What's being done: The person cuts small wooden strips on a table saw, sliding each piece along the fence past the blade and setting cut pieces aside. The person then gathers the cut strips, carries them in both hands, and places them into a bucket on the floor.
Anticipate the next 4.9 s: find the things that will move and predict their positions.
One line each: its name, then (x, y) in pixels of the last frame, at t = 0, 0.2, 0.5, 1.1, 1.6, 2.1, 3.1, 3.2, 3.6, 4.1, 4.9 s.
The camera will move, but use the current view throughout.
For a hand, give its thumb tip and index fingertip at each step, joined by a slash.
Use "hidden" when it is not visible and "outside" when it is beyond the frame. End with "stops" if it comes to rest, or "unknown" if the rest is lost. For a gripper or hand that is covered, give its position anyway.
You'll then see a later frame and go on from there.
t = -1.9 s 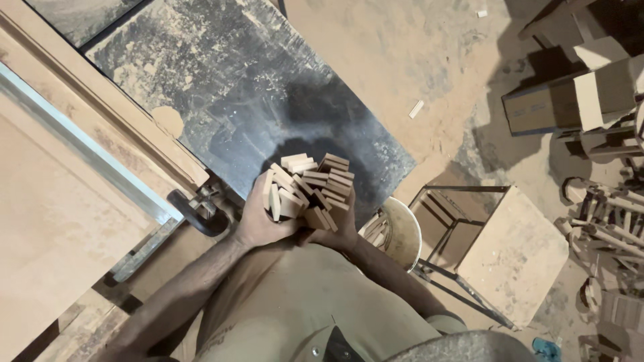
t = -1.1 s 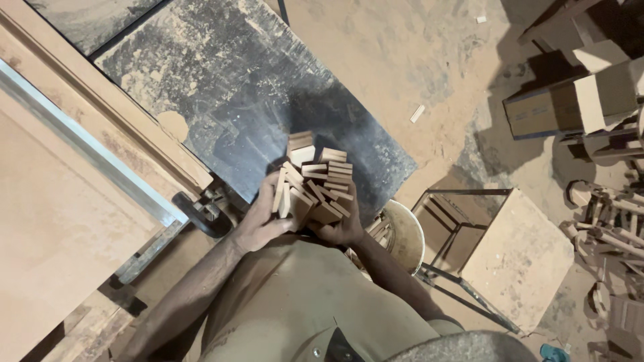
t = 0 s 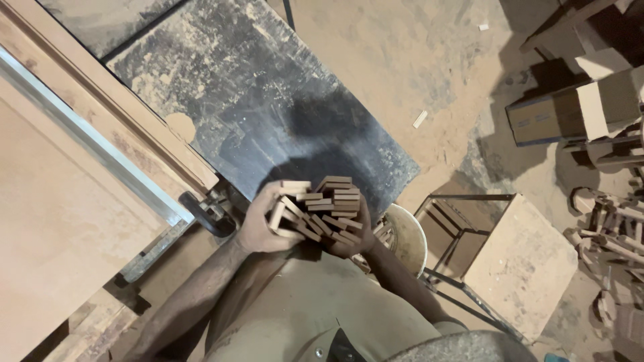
bundle of wooden strips: (317, 211) (318, 206) (317, 206) (320, 218) (320, 224) (321, 217) (315, 205) (315, 206) (312, 208) (315, 205) (314, 189)
left hand: (300, 235)/(298, 182) (308, 241)/(301, 176) (310, 240)/(299, 181) (272, 202)/(293, 193) (288, 202)/(297, 189) (292, 205)/(306, 186) (307, 244)/(293, 175) (308, 241)/(294, 176) (307, 247)/(301, 182) (306, 238)/(301, 191) (306, 219)/(296, 173)
right hand: (320, 237)/(319, 203) (318, 240)/(327, 188) (317, 248)/(334, 188) (340, 220)/(308, 202) (330, 222)/(319, 190) (312, 246)/(311, 199) (323, 233)/(334, 184) (322, 227)/(337, 184) (321, 239)/(337, 180) (321, 224)/(343, 180) (316, 208)/(347, 168)

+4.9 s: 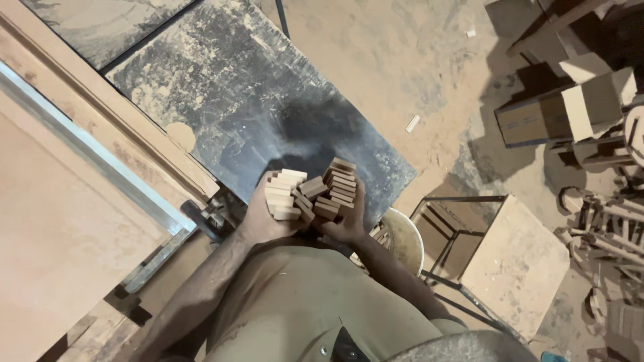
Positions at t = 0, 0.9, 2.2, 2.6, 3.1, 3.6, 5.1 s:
bundle of wooden strips: (312, 194) (312, 196) (324, 193) (323, 197) (325, 198) (329, 202) (336, 205)
left hand: (305, 224)/(295, 179) (286, 182)/(276, 150) (303, 176)/(301, 164) (301, 180)/(300, 159) (307, 174)/(306, 161) (310, 177)/(283, 154) (329, 189)/(310, 152)
right hand: (315, 213)/(344, 173) (340, 196)/(317, 172) (355, 174)/(333, 173) (358, 189)/(330, 179) (364, 192)/(330, 183) (381, 200)/(347, 187) (380, 211)/(356, 171)

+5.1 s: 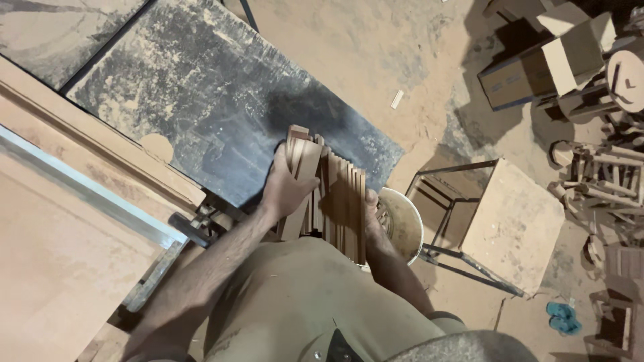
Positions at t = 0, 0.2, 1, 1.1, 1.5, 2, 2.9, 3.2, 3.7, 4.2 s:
bundle of wooden strips: (325, 193) (324, 194) (318, 163) (319, 158) (316, 150) (322, 144) (340, 140) (346, 143) (342, 155) (310, 156)
pale wooden strip: hidden hidden hidden hidden (277, 156) (140, 201) (130, 180) (92, 158) outside hidden
left hand: (316, 178)/(292, 143) (295, 166)/(269, 134) (301, 164)/(288, 134) (299, 163)/(286, 132) (290, 162)/(260, 142) (155, 210)/(103, 200) (134, 180)/(102, 168) (92, 158)/(59, 144) outside (257, 91)/(251, 61)
right hand: (368, 194)/(340, 156) (373, 195)/(350, 154) (307, 169)/(342, 120) (308, 159)/(342, 109) (299, 174)/(333, 112) (300, 167)/(329, 104) (328, 165)/(349, 104) (334, 174)/(353, 108) (332, 187)/(355, 113) (297, 190)/(321, 116)

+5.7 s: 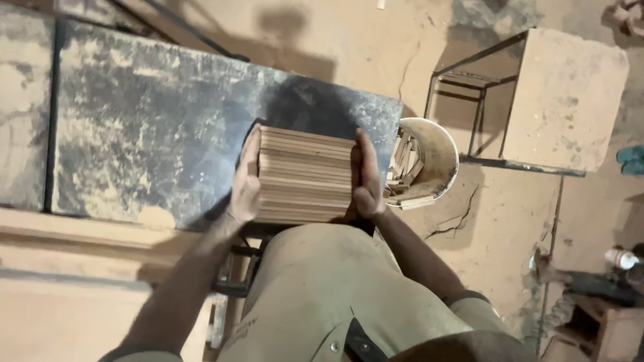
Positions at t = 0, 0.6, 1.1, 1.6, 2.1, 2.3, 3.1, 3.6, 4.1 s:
bundle of wooden strips: (306, 175) (302, 167) (314, 142) (322, 129) (309, 126) (310, 126) (313, 130) (311, 152) (311, 150)
pale wooden strip: hidden hidden (283, 175) (150, 283) (178, 258) (164, 288) (169, 252) (166, 253) (164, 257)
left hand: (251, 179)/(251, 132) (294, 207)/(283, 202) (306, 173)/(286, 169) (167, 270)/(132, 261) (175, 253)/(152, 248) (163, 277)/(141, 266) (179, 233)/(154, 233) (180, 239)/(151, 239) (180, 240)/(150, 240)
right hand: (351, 186)/(363, 132) (313, 199)/(323, 121) (319, 192)/(343, 115) (318, 170)/(340, 96) (304, 167)/(321, 90) (306, 166)/(321, 91) (312, 170)/(315, 92) (321, 186)/(311, 99) (316, 186)/(307, 111)

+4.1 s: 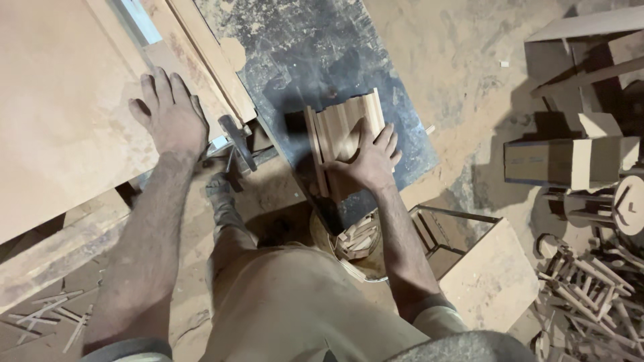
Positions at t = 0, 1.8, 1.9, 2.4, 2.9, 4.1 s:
bundle of wooden strips: (348, 141) (350, 149) (347, 147) (343, 137) (345, 133) (358, 152)
pale wooden strip: (184, 90) hidden hidden hidden outside hidden
pale wooden strip: hidden hidden hidden (307, 139) (181, 109) outside
right hand: (326, 167)/(370, 116) (325, 182)/(375, 133) (321, 179)/(371, 129) (317, 164)/(365, 114) (317, 155)/(360, 111) (336, 182)/(373, 134)

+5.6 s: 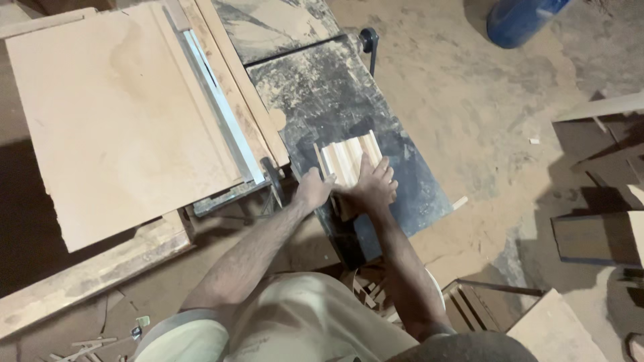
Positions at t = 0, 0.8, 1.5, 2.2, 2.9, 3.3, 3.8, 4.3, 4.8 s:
bundle of wooden strips: (352, 169) (358, 171) (365, 184) (351, 171) (344, 161) (346, 159) (353, 165) (355, 174) (347, 162)
reddish-brown wooden strip: (325, 173) (245, 147) (221, 100) (180, 24) (180, 24) (180, 24) hidden hidden hidden
pale wooden strip: hidden hidden hidden hidden (317, 175) (232, 147) (239, 143) (214, 94) hidden
left hand: (330, 175)/(319, 177) (245, 150)/(238, 144) (222, 108)/(213, 90) (221, 59)/(217, 53) (310, 161)/(313, 158) (224, 137)/(219, 128) (239, 143)/(231, 129) (212, 96)/(203, 79) unknown
right hand: (331, 187)/(368, 154) (335, 190)/(368, 154) (349, 208)/(377, 168) (331, 195)/(368, 159) (326, 177)/(358, 140) (324, 173)/(356, 139) (335, 184)/(363, 146) (338, 194)/(370, 159) (329, 187)/(364, 149)

